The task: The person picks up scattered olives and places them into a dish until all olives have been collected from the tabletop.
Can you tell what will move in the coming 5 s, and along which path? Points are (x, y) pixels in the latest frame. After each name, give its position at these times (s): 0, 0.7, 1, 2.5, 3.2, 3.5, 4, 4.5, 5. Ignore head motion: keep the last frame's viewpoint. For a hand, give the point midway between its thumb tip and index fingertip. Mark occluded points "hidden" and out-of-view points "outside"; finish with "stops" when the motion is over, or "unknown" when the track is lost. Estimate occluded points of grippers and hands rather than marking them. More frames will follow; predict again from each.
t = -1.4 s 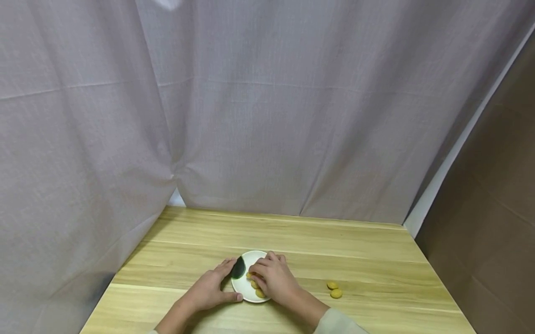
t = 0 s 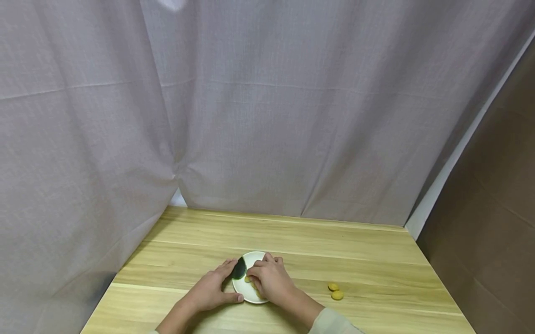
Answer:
right hand: (257, 277) (262, 275) (264, 274) (308, 269) (328, 278) (333, 281) (339, 286) stops

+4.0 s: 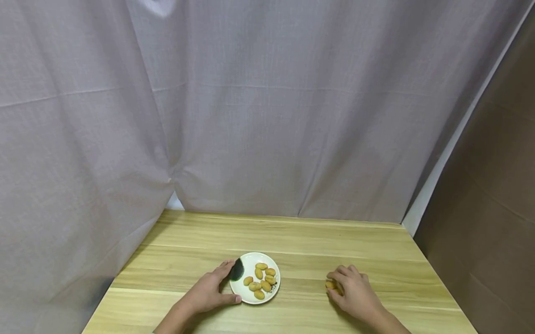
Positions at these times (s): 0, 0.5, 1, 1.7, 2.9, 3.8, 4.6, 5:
yellow olive: (330, 285) (330, 285) (328, 286) (325, 284) (302, 274) (287, 271) (274, 270) (268, 269)
right hand: (336, 284) (337, 288) (336, 287) (331, 285) (308, 274) (293, 271) (280, 270) (275, 269)

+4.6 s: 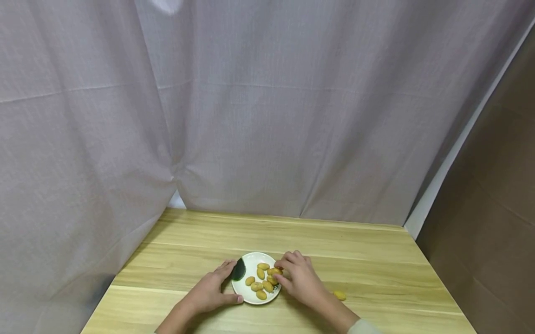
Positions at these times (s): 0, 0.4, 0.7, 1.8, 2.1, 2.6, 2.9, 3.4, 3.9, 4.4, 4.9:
yellow olive: (276, 271) (271, 270) (266, 271) (250, 272) stops
right hand: (282, 271) (277, 270) (273, 270) (258, 270) (256, 271) (255, 270) (255, 270) (255, 270) (255, 270) (256, 269) (260, 267)

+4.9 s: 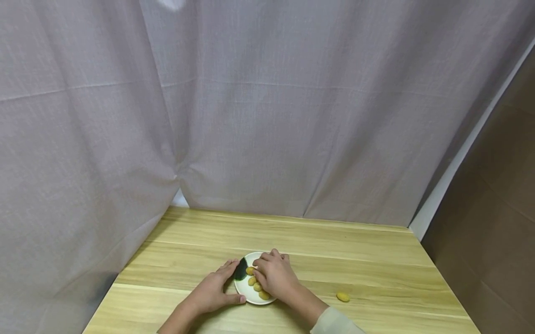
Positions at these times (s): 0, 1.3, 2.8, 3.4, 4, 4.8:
right hand: (263, 268) (307, 270) (341, 283) (343, 292) stops

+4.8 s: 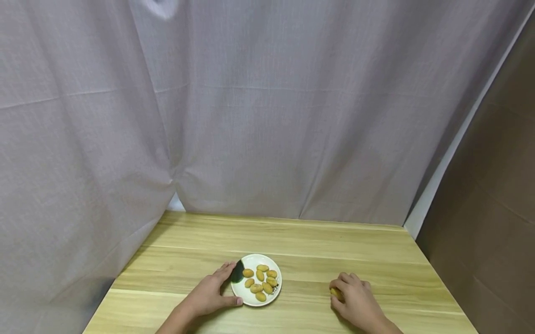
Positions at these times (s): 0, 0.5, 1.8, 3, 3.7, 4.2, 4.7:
yellow olive: (335, 292) (324, 284) (299, 271) (283, 268) (270, 265) (260, 263) (253, 262)
right hand: (338, 292) (329, 284) (305, 271) (288, 267) (276, 264) (266, 264) (260, 262)

